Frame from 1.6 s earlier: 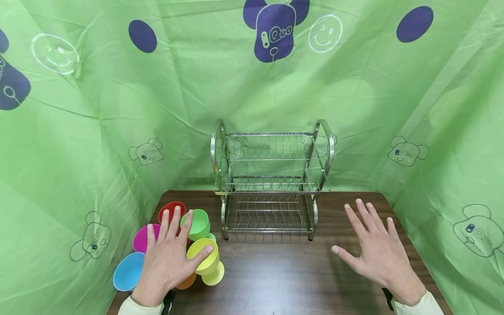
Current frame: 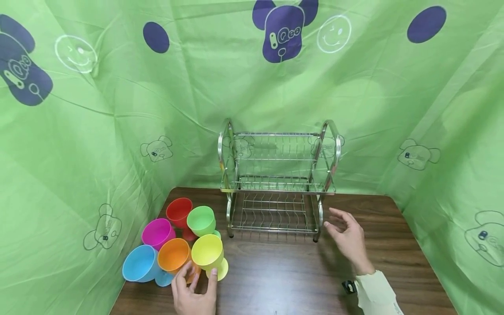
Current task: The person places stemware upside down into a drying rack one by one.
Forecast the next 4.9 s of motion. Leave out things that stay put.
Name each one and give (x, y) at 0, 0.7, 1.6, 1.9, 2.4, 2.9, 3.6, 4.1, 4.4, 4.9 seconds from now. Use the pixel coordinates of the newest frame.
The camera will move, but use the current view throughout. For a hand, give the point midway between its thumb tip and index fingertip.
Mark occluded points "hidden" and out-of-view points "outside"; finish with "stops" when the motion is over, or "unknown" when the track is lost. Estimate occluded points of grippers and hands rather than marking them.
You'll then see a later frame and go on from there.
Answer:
yellow plastic goblet: (209, 255) (210, 255) (214, 255) (219, 254) (229, 251) (242, 250) (263, 255) (270, 266) (270, 266) (269, 252)
left hand: (200, 269) (206, 262) (210, 260) (214, 260) (224, 257) (237, 253) (263, 260) (273, 273) (274, 272) (266, 257)
right hand: (328, 218) (321, 217) (319, 216) (320, 216) (319, 216) (321, 219) (296, 248) (281, 269) (282, 269) (286, 257)

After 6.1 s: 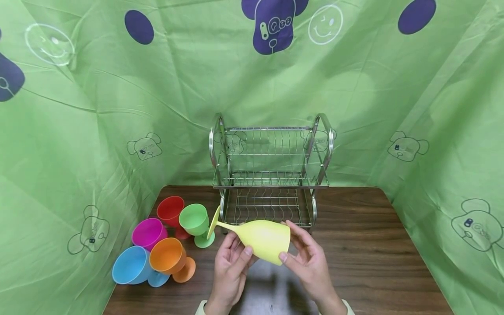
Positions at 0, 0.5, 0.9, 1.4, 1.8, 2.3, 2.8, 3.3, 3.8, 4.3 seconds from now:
yellow plastic goblet: (258, 238) (262, 233) (264, 223) (269, 215) (273, 220) (278, 213) (283, 169) (299, 146) (301, 154) (302, 157)
left hand: (248, 240) (251, 234) (257, 226) (263, 218) (266, 224) (267, 215) (275, 170) (299, 141) (302, 148) (304, 152)
right hand: (283, 241) (293, 234) (311, 222) (313, 212) stops

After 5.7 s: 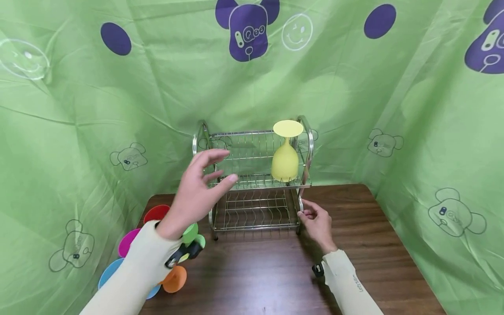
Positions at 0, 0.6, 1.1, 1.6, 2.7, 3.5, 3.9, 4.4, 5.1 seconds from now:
orange plastic goblet: (171, 277) (171, 277) (171, 277) (171, 277) (162, 262) (168, 264) (185, 256) (212, 250) (215, 248)
left hand: (232, 164) (156, 223) (137, 268) (137, 275) (155, 274) (158, 278) (177, 272) (206, 265) (213, 257)

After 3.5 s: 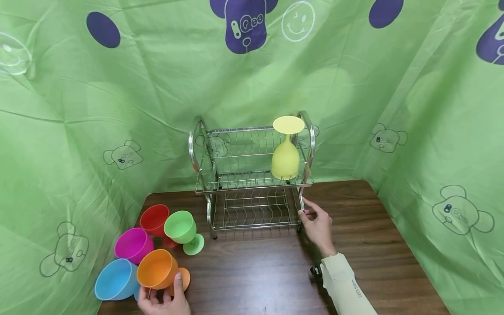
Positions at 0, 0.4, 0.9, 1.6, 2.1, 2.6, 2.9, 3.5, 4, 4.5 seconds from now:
orange plastic goblet: (161, 272) (179, 265) (208, 259) (212, 256) (218, 248) (243, 247) (248, 251) (254, 257) (252, 251) (250, 237)
left hand: (155, 281) (174, 275) (204, 267) (212, 260) (217, 251) (244, 250) (253, 252) (260, 256) (256, 253) (239, 249)
right hand: (301, 207) (301, 207) (301, 208) (300, 208) (302, 212) (291, 227) (281, 246) (276, 259) (275, 254) (278, 243)

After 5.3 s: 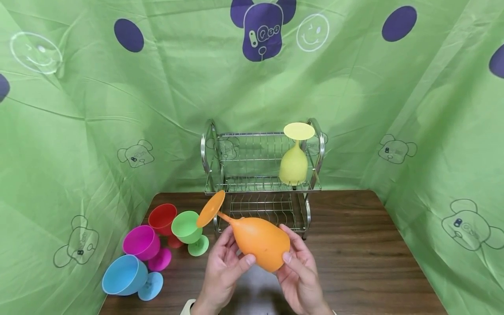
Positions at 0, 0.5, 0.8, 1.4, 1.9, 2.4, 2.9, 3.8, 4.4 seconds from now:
orange plastic goblet: (256, 240) (260, 237) (258, 226) (257, 187) (255, 153) (261, 153) (262, 160) stops
left hand: (248, 240) (253, 237) (251, 226) (253, 186) (253, 151) (261, 151) (261, 158) (257, 157) (217, 190)
right hand: (280, 242) (284, 239) (286, 236) (297, 227) (310, 216) stops

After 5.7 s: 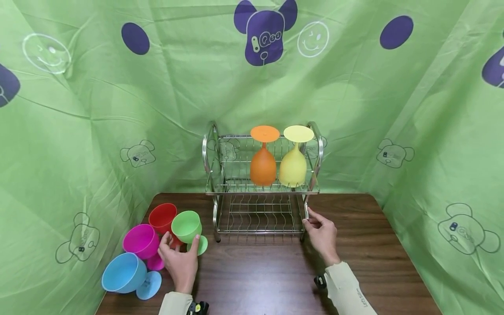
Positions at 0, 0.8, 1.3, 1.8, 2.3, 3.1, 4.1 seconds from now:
green plastic goblet: (189, 231) (190, 230) (194, 233) (204, 237) (209, 236) (251, 250) (260, 254)
left hand: (180, 235) (185, 232) (185, 235) (195, 237) (202, 236) (255, 251) (266, 257)
right hand: (305, 216) (306, 216) (306, 216) (306, 216) (306, 217) (281, 243) (273, 255)

